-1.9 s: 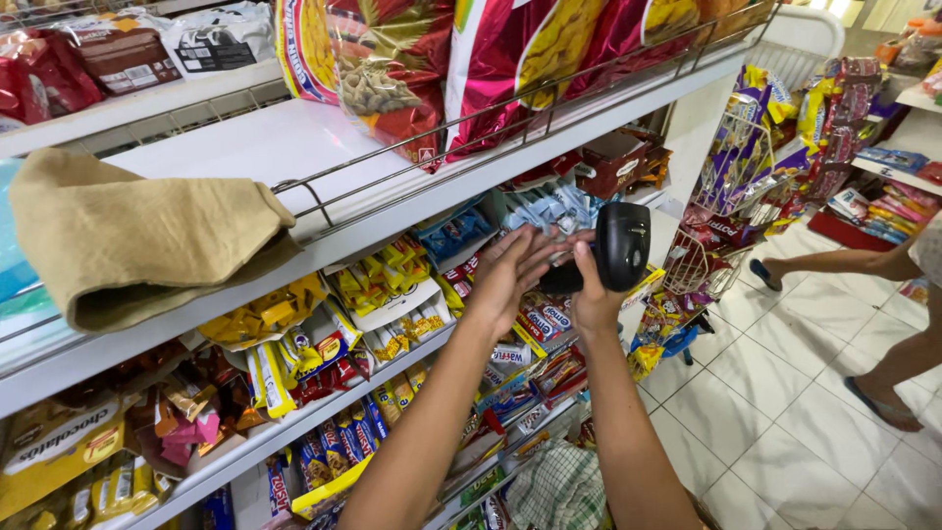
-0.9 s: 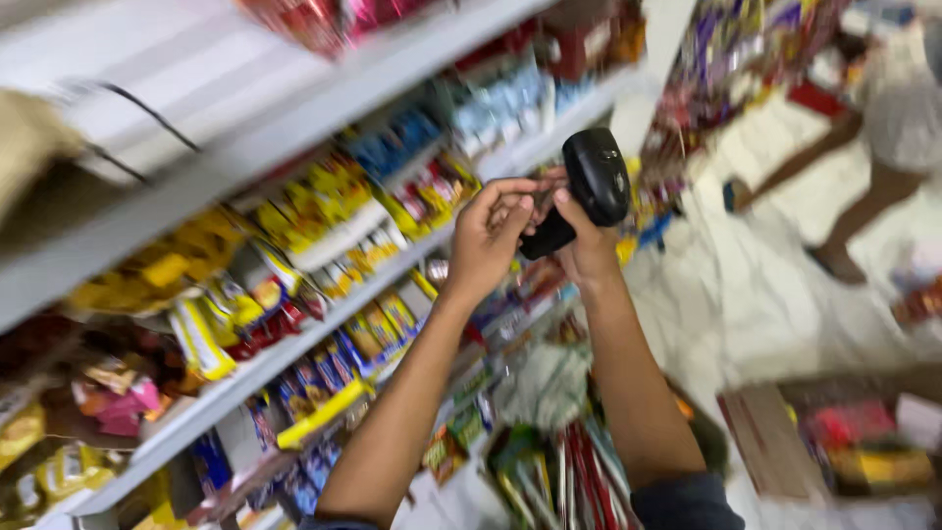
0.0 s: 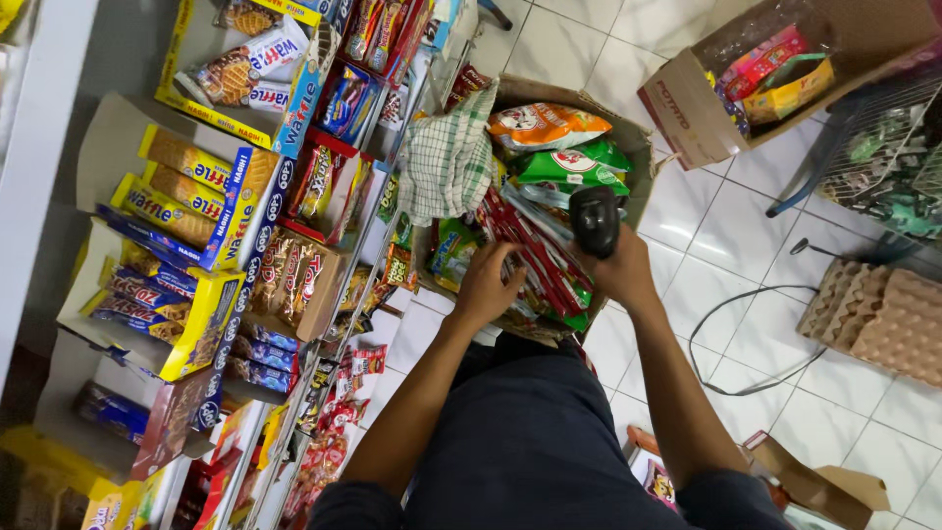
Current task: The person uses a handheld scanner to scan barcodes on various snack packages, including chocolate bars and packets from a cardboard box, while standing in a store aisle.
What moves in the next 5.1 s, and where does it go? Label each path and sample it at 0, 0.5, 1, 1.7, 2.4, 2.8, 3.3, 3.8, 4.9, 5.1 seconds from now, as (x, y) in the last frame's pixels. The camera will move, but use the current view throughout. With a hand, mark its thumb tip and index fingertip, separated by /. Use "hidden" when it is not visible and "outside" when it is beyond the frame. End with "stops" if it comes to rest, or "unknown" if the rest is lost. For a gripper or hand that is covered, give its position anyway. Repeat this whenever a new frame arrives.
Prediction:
black handheld barcode scanner: (595, 222) (559, 215) (565, 218) (630, 190) (472, 278) (448, 329) (392, 389) (376, 451) (443, 358) (456, 355)
pair of light blue snack sticks: (533, 218) (533, 218) (523, 219) (481, 252) (395, 353) (312, 438) (273, 529) outside (349, 492) (374, 469)
left hand: (523, 269)/(520, 248) (541, 258)/(538, 230) (535, 250)/(538, 231) (480, 237)/(506, 230) (431, 305)/(425, 295) (333, 374)/(337, 360) (343, 437)/(334, 417) (304, 470)/(291, 461) (365, 408)/(396, 374) (402, 387)/(417, 366)
right hand: (573, 250)/(591, 236) (566, 239)/(565, 212) (573, 243)/(580, 219) (590, 219)/(601, 199) (455, 319)/(452, 289) (435, 364)/(432, 341) (382, 425)/(381, 404) (375, 487)/(381, 468) (429, 392)/(428, 371) (434, 391)/(437, 376)

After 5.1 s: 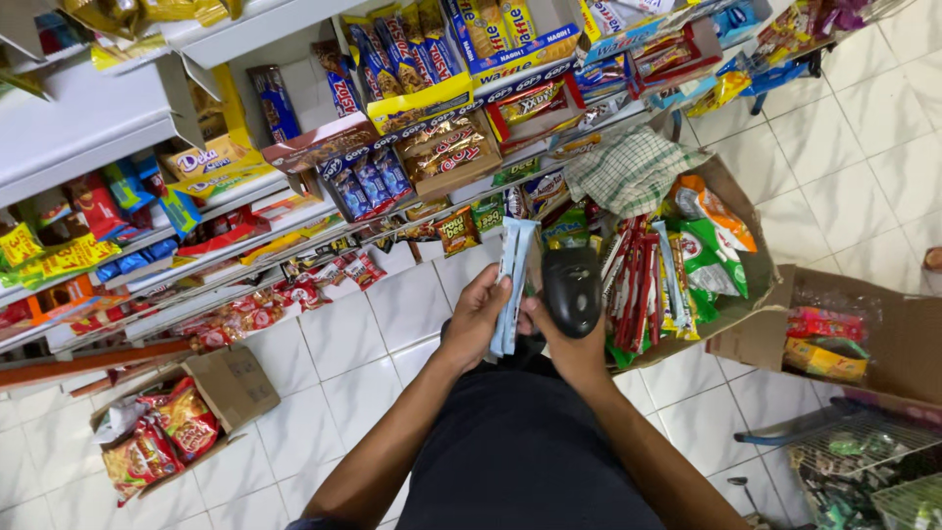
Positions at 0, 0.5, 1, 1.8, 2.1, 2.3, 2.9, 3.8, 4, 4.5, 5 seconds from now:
black handheld barcode scanner: (571, 291) (567, 304) (556, 307) (680, 263) (723, 244) (769, 221) outside outside outside outside outside
pair of light blue snack sticks: (512, 286) (514, 281) (507, 281) (604, 292) (655, 253) (698, 222) (847, 59) outside outside outside outside
left hand: (508, 278)/(525, 277) (514, 299)/(504, 258) (507, 296)/(501, 246) (598, 321)/(604, 277) (630, 274)/(674, 229) (646, 222)/(720, 188) (864, 66)/outside outside outside outside outside
right hand: (529, 301)/(537, 295) (551, 332)/(559, 292) (552, 343)/(551, 298) (635, 280)/(646, 266) (680, 261)/(690, 246) (713, 231)/(725, 214) (892, 99)/(931, 77) outside outside outside outside

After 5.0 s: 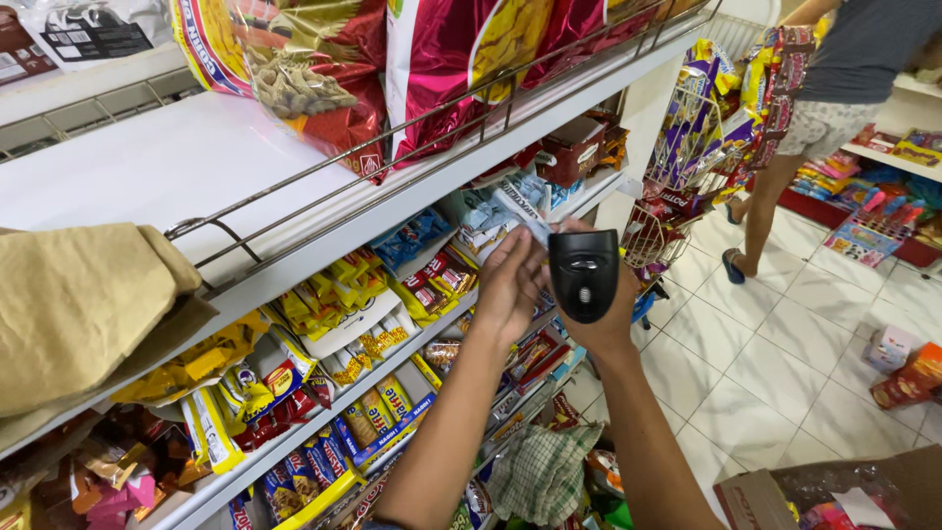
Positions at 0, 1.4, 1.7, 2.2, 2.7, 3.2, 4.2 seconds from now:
black handheld barcode scanner: (583, 274) (627, 379) (690, 494) outside outside outside outside
left hand: (524, 228)/(534, 228) (554, 399)/(562, 385) outside/(565, 514) outside outside outside outside
right hand: (550, 275)/(573, 240) (602, 390)/(604, 362) (669, 500)/(666, 474) outside outside outside outside

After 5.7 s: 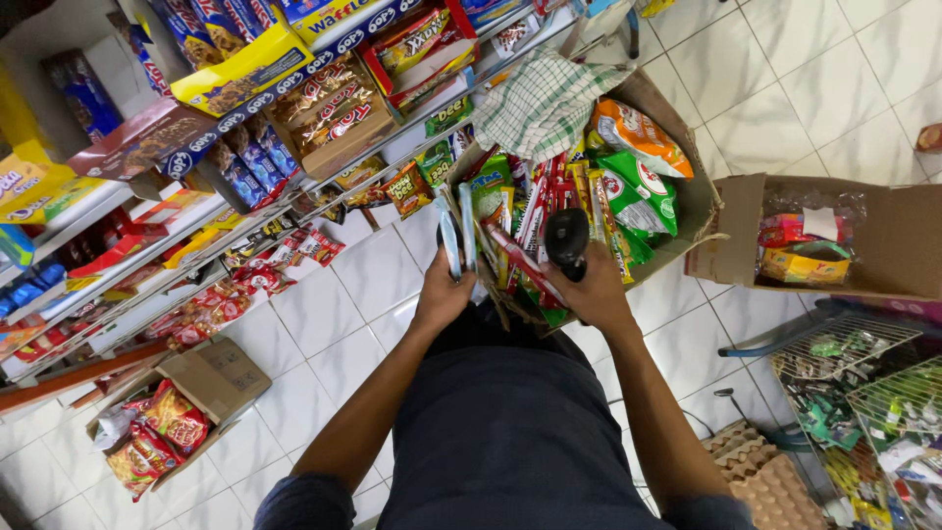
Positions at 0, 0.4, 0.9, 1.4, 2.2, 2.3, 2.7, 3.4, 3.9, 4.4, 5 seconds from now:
black handheld barcode scanner: (567, 243) (526, 245) (526, 266) stops
pair of light blue snack sticks: (458, 234) (485, 228) (481, 198) (472, 168) (533, 180) (526, 184) (522, 193) (393, 266) (217, 289) (171, 300) (189, 302)
green and white checkered cloth: (539, 105) (539, 105) (539, 105) (527, 90) (554, 153) (551, 157) (522, 178) (398, 242) (178, 343) (149, 379) (164, 392)
left hand: (471, 271)/(467, 251) (491, 260)/(486, 249) (486, 236)/(483, 222) (480, 208)/(475, 196) (534, 222)/(519, 205) (525, 219)/(510, 204) (517, 239)/(505, 231) (400, 296)/(397, 288) (243, 326)/(255, 309) (211, 328)/(205, 317) (207, 325)/(218, 317)
right hand: (546, 271)/(564, 255) (533, 270)/(543, 230) (529, 207)/(544, 178) (543, 125)/(557, 110) (558, 180)/(591, 155) (562, 185)/(571, 171) (537, 211)/(576, 170) (434, 244)/(450, 217) (238, 371)/(227, 322) (190, 387)/(178, 358) (201, 388)/(188, 362)

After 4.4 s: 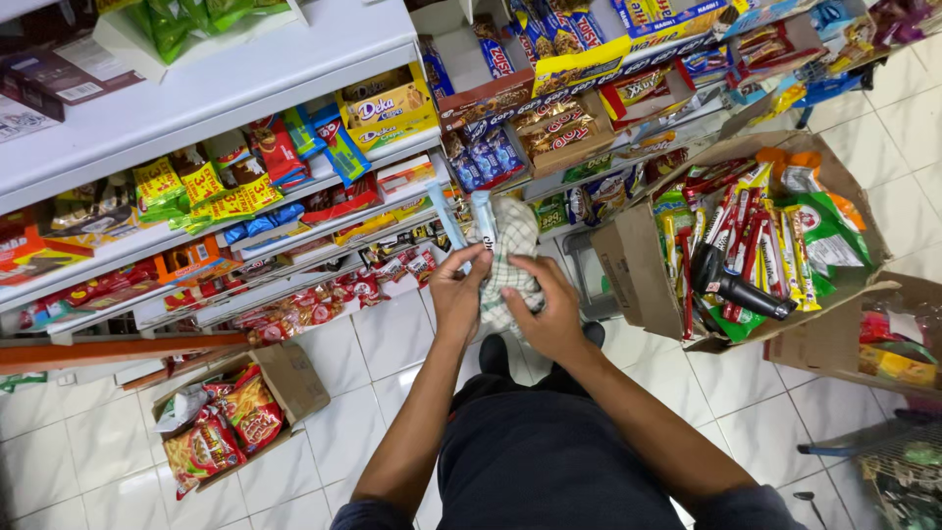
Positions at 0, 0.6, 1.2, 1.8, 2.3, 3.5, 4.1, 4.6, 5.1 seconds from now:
black handheld barcode scanner: (729, 283) (729, 283) (729, 283) (729, 283) (729, 283) (729, 283) (729, 283) (717, 266) (757, 265)
pair of light blue snack sticks: (465, 225) (477, 231) (476, 241) (421, 247) (518, 283) (653, 226) (683, 231) (695, 241) (704, 248)
green and white checkered cloth: (511, 262) (521, 277) (515, 274) (481, 286) (535, 286) (744, 180) (694, 175) stops
left hand: (488, 258)/(485, 248) (486, 256)/(494, 251) (476, 262)/(496, 280) (430, 262)/(445, 256) (519, 308)/(525, 308) (660, 236)/(661, 224) (694, 234)/(686, 220) (706, 246)/(701, 240) (707, 242)/(712, 248)
right hand: (505, 290)/(512, 259) (512, 294)/(519, 265) (514, 306)/(511, 280) (497, 307)/(490, 290) (554, 273)/(565, 248) (783, 167)/(795, 167) (746, 236)/(753, 223) (724, 292)/(737, 263) (780, 285)/(756, 266)

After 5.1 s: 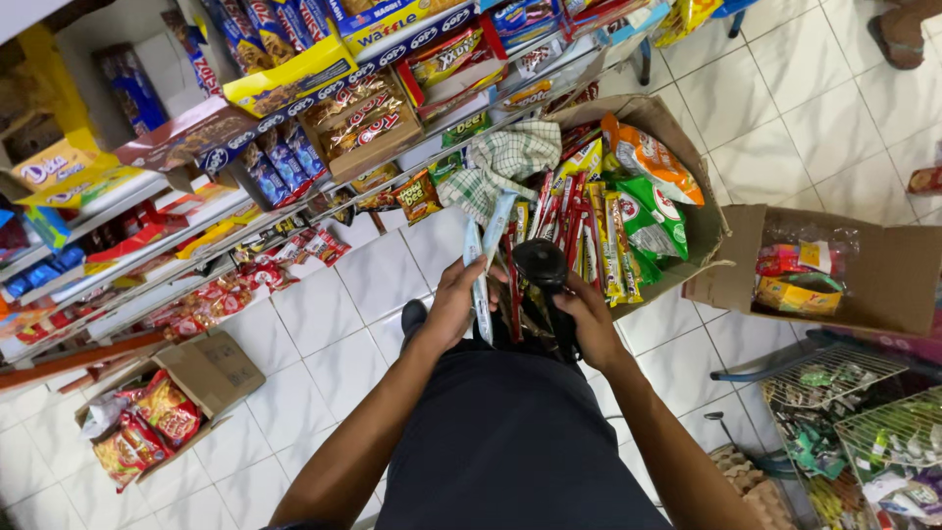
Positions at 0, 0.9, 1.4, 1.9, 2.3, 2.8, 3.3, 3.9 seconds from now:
black handheld barcode scanner: (545, 274) (522, 240) (448, 236) (433, 251) (414, 250) (407, 233) (415, 231) (374, 286)
pair of light blue snack sticks: (484, 262) (448, 302) (400, 280) (316, 260) (312, 256) (306, 246) (307, 251) (282, 253)
left hand: (483, 258)/(497, 259) (439, 297)/(475, 288) (415, 310)/(422, 293) (333, 252)/(335, 249) (352, 263)/(346, 252) (358, 251)/(349, 241) (348, 252)/(341, 237) (327, 247)/(327, 233)
right hand: (558, 299)/(547, 273) (478, 269)/(497, 248) (408, 271)/(418, 251) (395, 285)/(405, 263) (386, 279)/(393, 264) (379, 259)/(385, 256) (387, 252)/(392, 248) (355, 310)/(357, 304)

